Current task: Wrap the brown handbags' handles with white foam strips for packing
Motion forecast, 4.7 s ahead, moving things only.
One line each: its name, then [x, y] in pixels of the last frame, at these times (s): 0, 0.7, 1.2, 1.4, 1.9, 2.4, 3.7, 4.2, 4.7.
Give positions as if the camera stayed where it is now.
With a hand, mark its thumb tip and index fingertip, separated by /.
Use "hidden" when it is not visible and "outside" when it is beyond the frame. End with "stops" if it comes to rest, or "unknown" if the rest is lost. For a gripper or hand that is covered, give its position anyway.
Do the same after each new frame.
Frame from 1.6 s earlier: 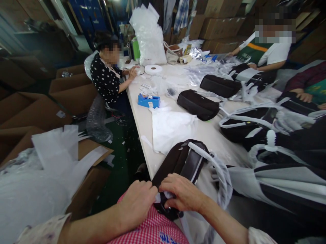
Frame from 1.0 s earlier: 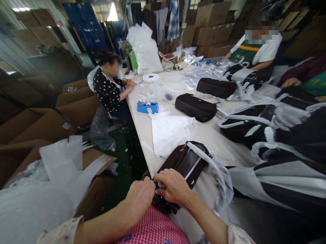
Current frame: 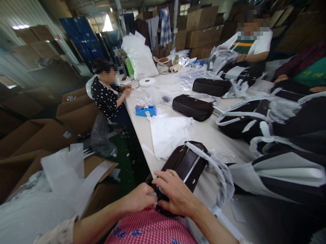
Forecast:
short white foam strip: [154, 199] [153, 201] [154, 197] [156, 195] [157, 192] hidden [157, 196] [154, 193] [153, 193]
left hand: [155, 201]/[153, 207] [161, 194]/[154, 206] [151, 198]/[153, 200] [151, 196]/[152, 194] [152, 191]/[154, 193] [154, 191]/[156, 194] [155, 197]/[154, 204] [153, 193]/[151, 199] [153, 194]/[151, 202]
right hand: [159, 204]/[152, 185] [158, 199]/[158, 206] [162, 201]/[155, 193] [162, 197]/[156, 190] [158, 184]/[153, 191] [156, 190]/[157, 191] [164, 213]/[153, 189] [158, 199]/[158, 190] [157, 202]/[155, 189]

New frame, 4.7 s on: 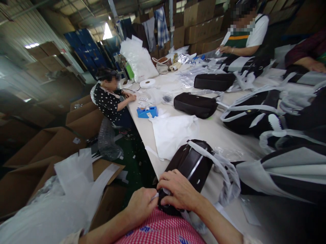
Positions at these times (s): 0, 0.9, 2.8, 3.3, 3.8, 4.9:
brown handbag with foam-wrapped handles: [187, 169] [188, 171] hidden hidden [188, 163] [183, 157]
short white foam strip: [156, 196] hidden hidden hidden [170, 185] [172, 184]
right hand: [160, 205]/[158, 192] [159, 192]/[160, 198] unknown

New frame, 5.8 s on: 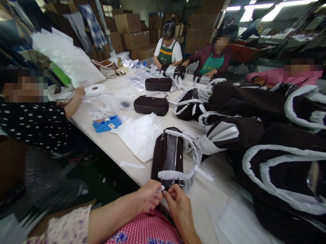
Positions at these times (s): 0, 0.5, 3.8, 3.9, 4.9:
brown handbag with foam-wrapped handles: [169, 157] [169, 158] [166, 161] [165, 160] [159, 163]
short white foam strip: [162, 189] [159, 188] [156, 202] [155, 203] [167, 197]
left hand: [163, 187]/[158, 192] [159, 188]/[160, 188] [157, 190]/[158, 192] [158, 191]/[157, 197] [157, 189]/[162, 199]
right hand: [165, 191]/[168, 197] [165, 192]/[167, 196] [160, 191]/[157, 186] [161, 192]/[157, 186] [158, 192]/[155, 187]

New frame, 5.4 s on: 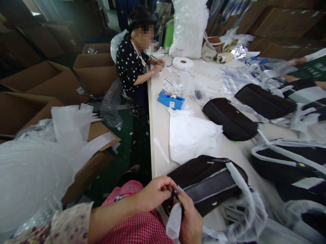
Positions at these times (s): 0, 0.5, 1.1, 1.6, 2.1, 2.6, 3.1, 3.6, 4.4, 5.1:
brown handbag with foam-wrapped handles: [205, 186] [204, 185] [203, 186] [204, 186] [206, 187] [206, 189] [207, 189] [208, 190] [207, 191] [208, 192]
short white foam strip: [174, 221] [174, 222] [158, 206] [147, 202] [153, 191] [164, 190] [167, 192] [170, 194] [173, 197] [176, 200]
left hand: [170, 196]/[178, 191] [172, 194]/[179, 200] [164, 194]/[163, 198] [166, 192]/[165, 196] [168, 225]/[175, 217] [165, 186]/[170, 191] [164, 190]/[170, 194] [166, 194]/[172, 200] [169, 196]/[176, 200] [171, 198]/[176, 204]
right hand: [178, 205]/[177, 196] [177, 205]/[176, 202] [173, 205]/[172, 201] [170, 200]/[166, 194] [170, 196]/[167, 197] [170, 194]/[168, 197] [173, 198]/[171, 192] [176, 206]/[168, 198] [179, 207]/[174, 202] [183, 209]/[175, 205]

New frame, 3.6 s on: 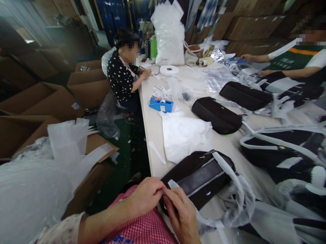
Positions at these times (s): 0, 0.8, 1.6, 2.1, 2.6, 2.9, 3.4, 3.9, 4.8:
short white foam strip: [164, 191] [167, 193] [169, 195] [167, 195] [168, 195] [174, 195] [171, 190] [173, 196] [163, 196]
left hand: [160, 192]/[167, 196] [163, 192]/[171, 196] [165, 194]/[171, 200] [163, 196]/[169, 198] [166, 196]/[171, 200] [171, 193]/[174, 198] [172, 190]/[172, 195] [173, 194]/[173, 198] [171, 194]/[165, 193]
right hand: [169, 200]/[161, 193] [171, 200]/[167, 197] [174, 200]/[168, 199] [173, 212]/[165, 202] [177, 199]/[174, 203] [180, 202]/[178, 215] [181, 204]/[185, 193] [174, 200]/[173, 205] [172, 194]/[164, 196]

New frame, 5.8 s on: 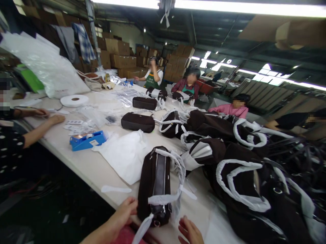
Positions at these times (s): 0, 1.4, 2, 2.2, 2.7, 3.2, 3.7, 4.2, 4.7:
brown handbag with foam-wrapped handles: [155, 185] [157, 186] [159, 184] [160, 183] [160, 184] [160, 184] [162, 182] stops
short white foam strip: [143, 229] [153, 235] [153, 240] [156, 237] [154, 229] [153, 229] [157, 224] [156, 220] [161, 223]
left hand: [142, 204]/[140, 208] [155, 236]/outside outside/[153, 236] [157, 240]/[157, 238] [156, 229]/[159, 236] [156, 232]/[157, 228] [157, 222]/[159, 234] [155, 219]/[158, 227] [158, 218]/[162, 227]

